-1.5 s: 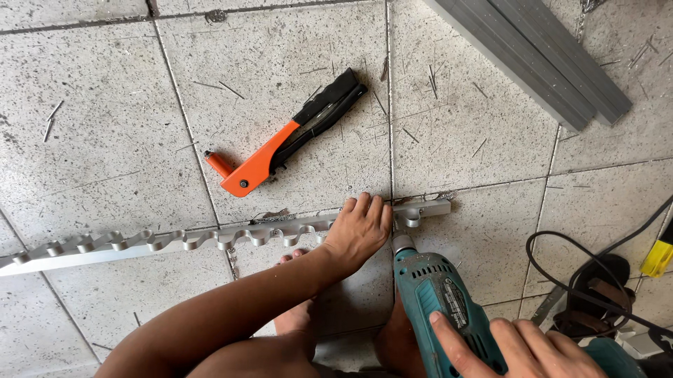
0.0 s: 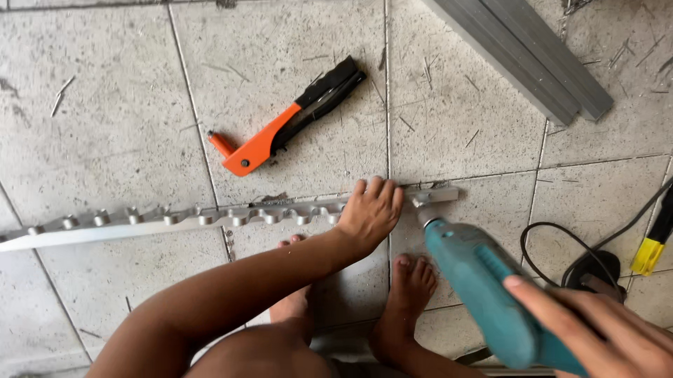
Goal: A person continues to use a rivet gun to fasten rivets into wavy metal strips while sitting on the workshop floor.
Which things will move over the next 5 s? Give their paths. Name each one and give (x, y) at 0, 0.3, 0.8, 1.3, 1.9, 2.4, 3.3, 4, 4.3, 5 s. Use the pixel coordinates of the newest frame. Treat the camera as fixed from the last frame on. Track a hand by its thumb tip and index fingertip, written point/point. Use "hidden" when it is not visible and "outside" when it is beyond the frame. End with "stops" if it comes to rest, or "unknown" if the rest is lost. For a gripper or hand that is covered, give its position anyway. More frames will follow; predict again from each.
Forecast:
teal electric drill: (482, 292) (485, 297) (456, 299) (447, 295) (453, 283) (441, 276) (431, 292) (434, 289) (431, 291) (432, 280)
aluminium bar with wavy metal strip: (205, 218) (204, 221) (196, 220) stops
left hand: (384, 213)/(396, 189) (366, 212)/(364, 208) (364, 215)/(365, 212) stops
right hand: (526, 345)/(505, 281) (566, 358)/(515, 290) (535, 333)/(477, 288) (520, 325)/(466, 286) (523, 332)/(466, 263) (526, 335)/(449, 250) (519, 353)/(433, 279) (519, 347)/(439, 275) (515, 347)/(435, 277) (516, 326)/(433, 267)

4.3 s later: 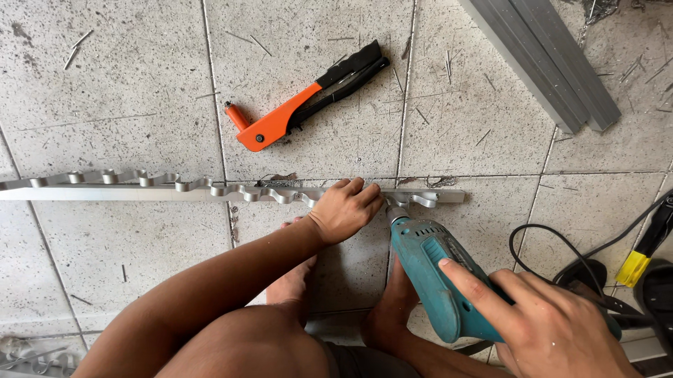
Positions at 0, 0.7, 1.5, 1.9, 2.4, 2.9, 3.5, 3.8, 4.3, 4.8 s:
teal electric drill: (439, 277) (440, 266) (531, 286) (489, 298) (473, 284) (474, 280) (457, 277) (449, 281) (452, 279) (451, 276)
aluminium bar with wavy metal strip: (202, 191) (201, 190) (217, 188) (248, 189) (246, 190) (248, 191) (244, 189) stops
left hand: (380, 198)/(374, 202) (376, 198)/(374, 200) (390, 217)/(390, 206) (388, 205)/(391, 193) (383, 200)/(386, 198) (383, 198)/(385, 198) (377, 201)/(388, 187) (376, 196)/(384, 189) stops
right hand: (515, 336)/(446, 262) (518, 316)/(444, 253) (555, 322)/(572, 275) (558, 348)/(516, 286) (533, 330)/(496, 272) (536, 327)/(497, 268) (532, 348)/(469, 255) (462, 339)/(454, 265) (526, 352)/(459, 261) (527, 346)/(455, 260)

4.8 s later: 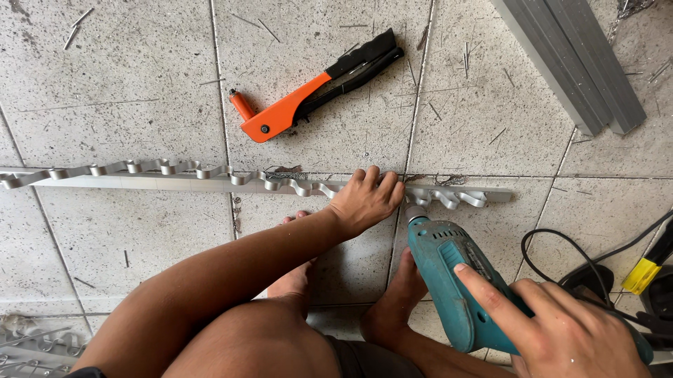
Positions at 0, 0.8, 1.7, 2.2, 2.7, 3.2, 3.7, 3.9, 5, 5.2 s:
teal electric drill: (455, 281) (539, 276) (484, 266) (479, 256) (481, 249) (457, 257) (461, 255) (463, 254) (491, 244) (551, 254)
aluminium bar with wavy metal strip: (245, 182) (259, 176) (256, 150) (264, 160) (265, 162) (262, 163) (257, 164) (257, 165) (254, 166) (266, 167)
left hand: (385, 191)/(389, 189) (401, 172)/(407, 150) (390, 173)/(386, 166) (385, 164)/(384, 161) (385, 169)/(384, 162) (379, 168)/(382, 160) (381, 164)/(381, 164) (381, 163)/(380, 165) (380, 164)/(384, 159) (394, 179)/(412, 163)
right hand: (530, 357)/(462, 267) (583, 336)/(579, 265) (527, 291)/(516, 251) (519, 283)/(511, 238) (517, 283)/(515, 231) (540, 329)/(470, 235) (546, 336)/(473, 231) (547, 331)/(475, 230) (549, 280)/(519, 225) (578, 303)/(596, 241)

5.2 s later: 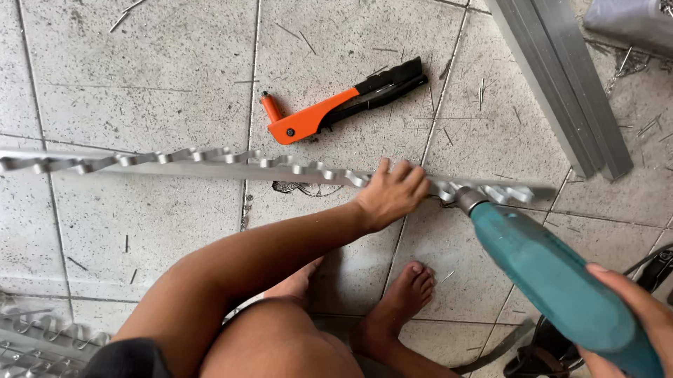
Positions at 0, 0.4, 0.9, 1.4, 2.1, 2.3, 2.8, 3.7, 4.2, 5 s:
teal electric drill: (552, 278) (546, 289) (504, 295) (478, 283) (467, 273) (465, 272) (436, 283) (433, 277) (434, 278) (520, 291)
aluminium bar with wavy metal strip: (282, 169) (280, 159) (291, 162) (290, 165) (287, 162) (285, 163) (284, 162) (285, 166) (285, 167) (304, 169)
left hand: (403, 196)/(421, 183) (391, 203)/(414, 183) (381, 186)/(379, 182) (383, 186)/(385, 184) (385, 182)/(387, 179) (387, 184)/(388, 181) (387, 182)/(381, 175) (385, 181)/(379, 179) (384, 179)/(379, 179) (401, 189)/(409, 171)
right hand: (573, 326)/(594, 269) (565, 336)/(592, 277) (534, 326)/(544, 289) (517, 325)/(510, 276) (507, 319)/(497, 265) (511, 327)/(495, 259) (433, 343)/(441, 265) (433, 324)/(436, 259) (427, 340)/(437, 260) (557, 366)/(565, 270)

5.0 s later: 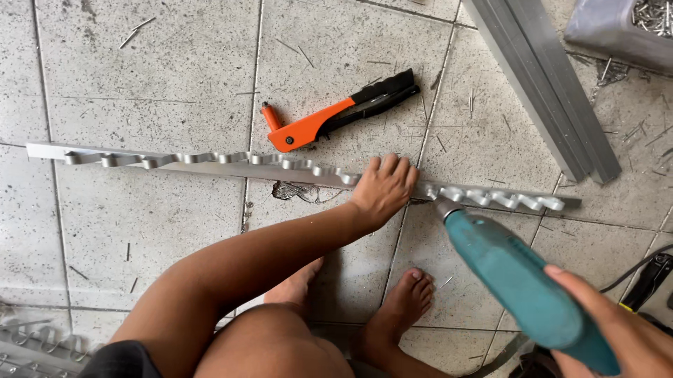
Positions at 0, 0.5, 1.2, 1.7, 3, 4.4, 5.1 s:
teal electric drill: (517, 283) (515, 283) (473, 266) (472, 263) (451, 264) (452, 260) (459, 244)
aluminium bar with wavy metal strip: (305, 171) (312, 169) (315, 176) stops
left hand: (400, 190)/(408, 172) (380, 183)/(384, 173) (376, 187)/(396, 170) (375, 187)/(395, 171) (382, 189)/(378, 175) stops
right hand: (556, 357)/(560, 261) (536, 319)/(554, 272) (506, 312)/(504, 256) (509, 311)/(502, 252) (475, 307)/(466, 244) (517, 322)/(465, 239) (494, 301)/(479, 221)

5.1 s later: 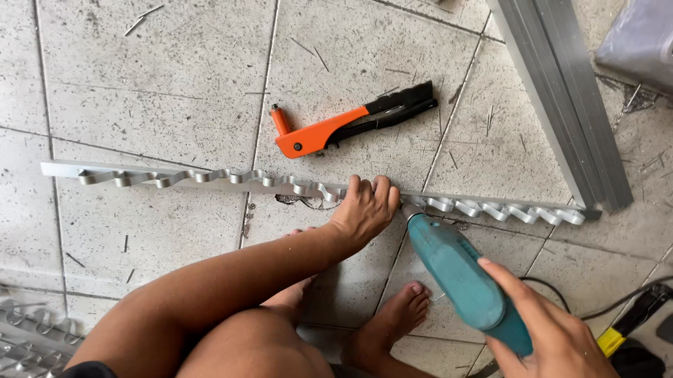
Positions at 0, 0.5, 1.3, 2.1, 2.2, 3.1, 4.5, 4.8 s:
teal electric drill: (463, 277) (481, 297) (513, 333) (483, 308) (482, 305) (485, 300) (459, 303) (458, 302)
aluminium bar with wavy metal strip: (321, 190) (320, 190) (355, 190) stops
left hand: (382, 207)/(383, 195) (392, 209)/(388, 198) (399, 205)/(398, 198) (397, 198)/(395, 194) (397, 198)/(394, 194) (394, 197)/(391, 197) stops

